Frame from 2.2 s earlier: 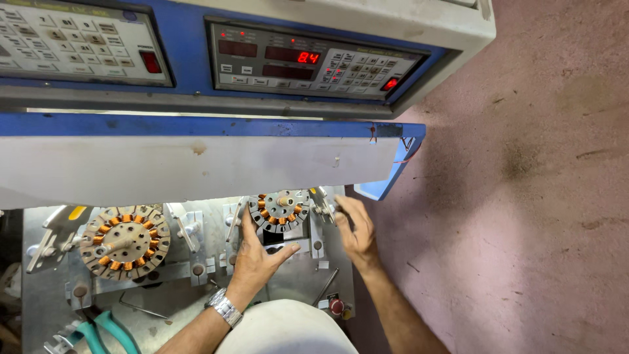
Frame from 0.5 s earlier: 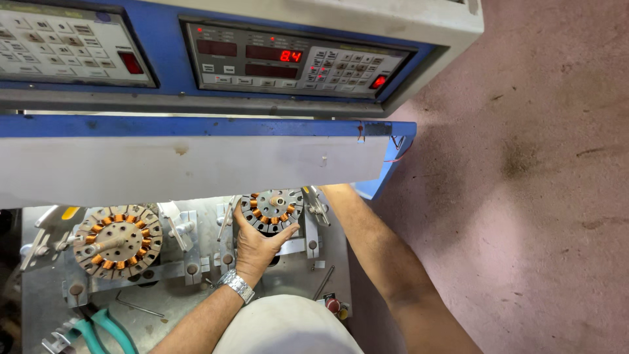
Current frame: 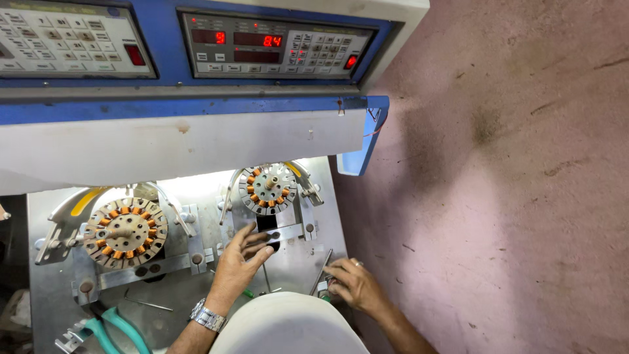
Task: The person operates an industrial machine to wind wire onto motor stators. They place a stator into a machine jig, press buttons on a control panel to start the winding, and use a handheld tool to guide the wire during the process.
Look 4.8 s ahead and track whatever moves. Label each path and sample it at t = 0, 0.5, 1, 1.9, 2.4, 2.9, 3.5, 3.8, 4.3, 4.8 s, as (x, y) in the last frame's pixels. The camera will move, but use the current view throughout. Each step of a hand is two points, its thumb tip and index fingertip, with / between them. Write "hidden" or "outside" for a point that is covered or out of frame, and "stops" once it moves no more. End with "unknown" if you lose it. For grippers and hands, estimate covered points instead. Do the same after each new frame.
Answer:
left hand: (270, 250)/(254, 223) (257, 269)/(251, 245) (242, 274)/(237, 250) (235, 251)/(235, 235) (241, 246)/(239, 228) (243, 244)/(238, 225) (241, 246)/(235, 226) stops
right hand: (328, 285)/(325, 268) (327, 296)/(334, 277) (323, 303)/(334, 270) (320, 275)/(323, 260) (324, 243)/(328, 230) (313, 219)/(322, 202) stops

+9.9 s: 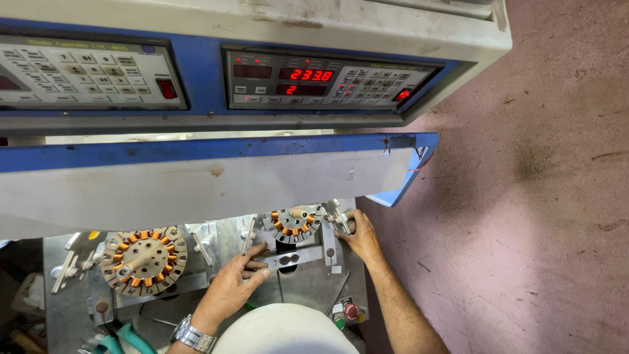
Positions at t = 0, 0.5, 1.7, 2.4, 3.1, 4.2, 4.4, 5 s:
right hand: (336, 234)/(346, 217) (336, 234)/(346, 218) (336, 235)/(346, 217) (336, 234)/(346, 217) (336, 235)/(346, 217) (337, 235)/(347, 218) (337, 233)/(347, 218) (343, 271)/(350, 257)

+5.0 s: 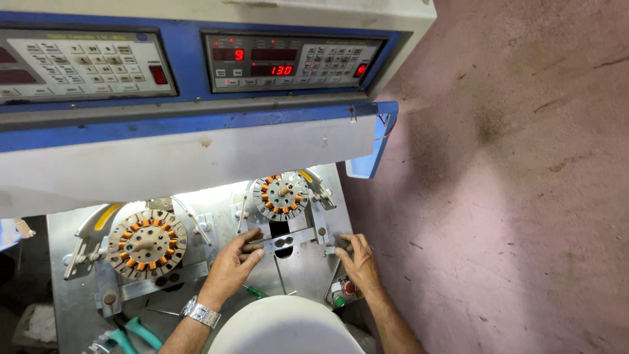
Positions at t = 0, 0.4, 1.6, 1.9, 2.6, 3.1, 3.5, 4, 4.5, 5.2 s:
left hand: (262, 253)/(257, 231) (264, 262)/(258, 237) (285, 238)/(257, 195) (286, 232)/(260, 194) (270, 266)/(271, 240) (263, 255)/(262, 238) (267, 251)/(261, 228) (266, 247)/(261, 224) (264, 241)/(261, 216) (261, 211)/(260, 195)
right hand: (336, 251)/(342, 238) (342, 288)/(345, 274) (340, 295)/(342, 281) (340, 295)/(341, 281) (342, 292)/(348, 272) (342, 293)/(348, 275) (342, 293)/(347, 274) (342, 294)/(346, 274) (340, 293)/(345, 273) (261, 173)/(261, 163)

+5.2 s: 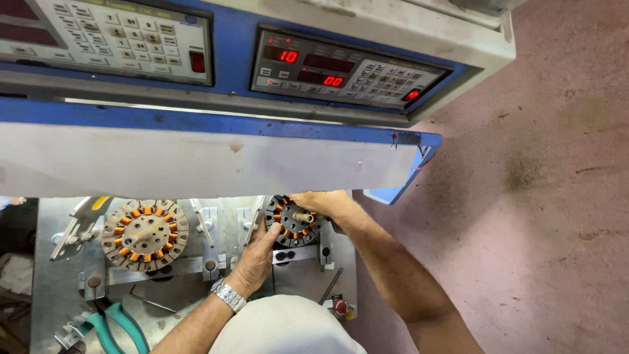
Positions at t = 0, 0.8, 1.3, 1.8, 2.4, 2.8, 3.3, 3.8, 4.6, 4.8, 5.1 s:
small copper-wound motor stator: (293, 219) (292, 219) (292, 220) (294, 215) (292, 205) (292, 205) (292, 205) (292, 205) (291, 205) (290, 207) (291, 210)
left hand: (277, 226)/(273, 203) (274, 222)/(268, 199) (274, 223)/(274, 202) (274, 230)/(266, 219) (279, 276)/(277, 250) (273, 285)/(274, 258) (269, 283)/(269, 256) (270, 284)/(275, 259) (316, 233)/(264, 193) (312, 230)/(264, 194) (310, 232)/(263, 198)
right hand: (281, 183)/(282, 172) (293, 197)/(291, 187) (297, 212)/(289, 198) (336, 226)/(333, 221) (337, 309)/(344, 293) (332, 317)/(351, 288) (333, 320)/(353, 290) (331, 309)/(338, 305) (329, 157)/(324, 147) (322, 145)/(319, 136) (320, 148)/(319, 141)

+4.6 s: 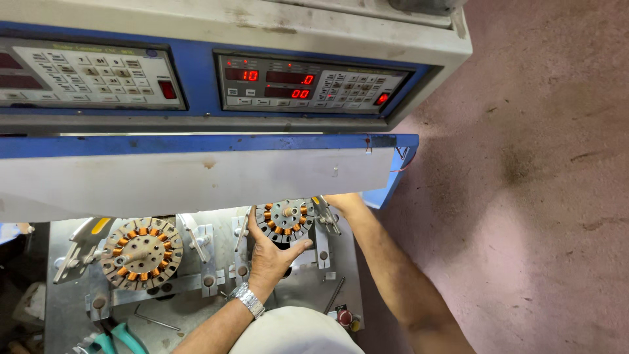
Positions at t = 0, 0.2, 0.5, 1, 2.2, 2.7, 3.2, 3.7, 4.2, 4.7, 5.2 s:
left hand: (309, 243)/(255, 206) (306, 240)/(256, 208) (305, 242)/(257, 211) (295, 251)/(253, 215) (267, 237)/(260, 206) (238, 290)/(242, 274) (237, 297)/(238, 283) (241, 286)/(241, 262) (247, 281)/(244, 251) (252, 283)/(246, 249) (253, 286)/(247, 253)
right hand: (319, 165)/(312, 156) (313, 153)/(310, 146) (313, 157)/(311, 150) (327, 204)/(328, 197) (337, 325)/(349, 293) (337, 320)/(349, 290) (336, 309)/(343, 289) (333, 264)/(338, 240) (337, 263)/(334, 239) stops

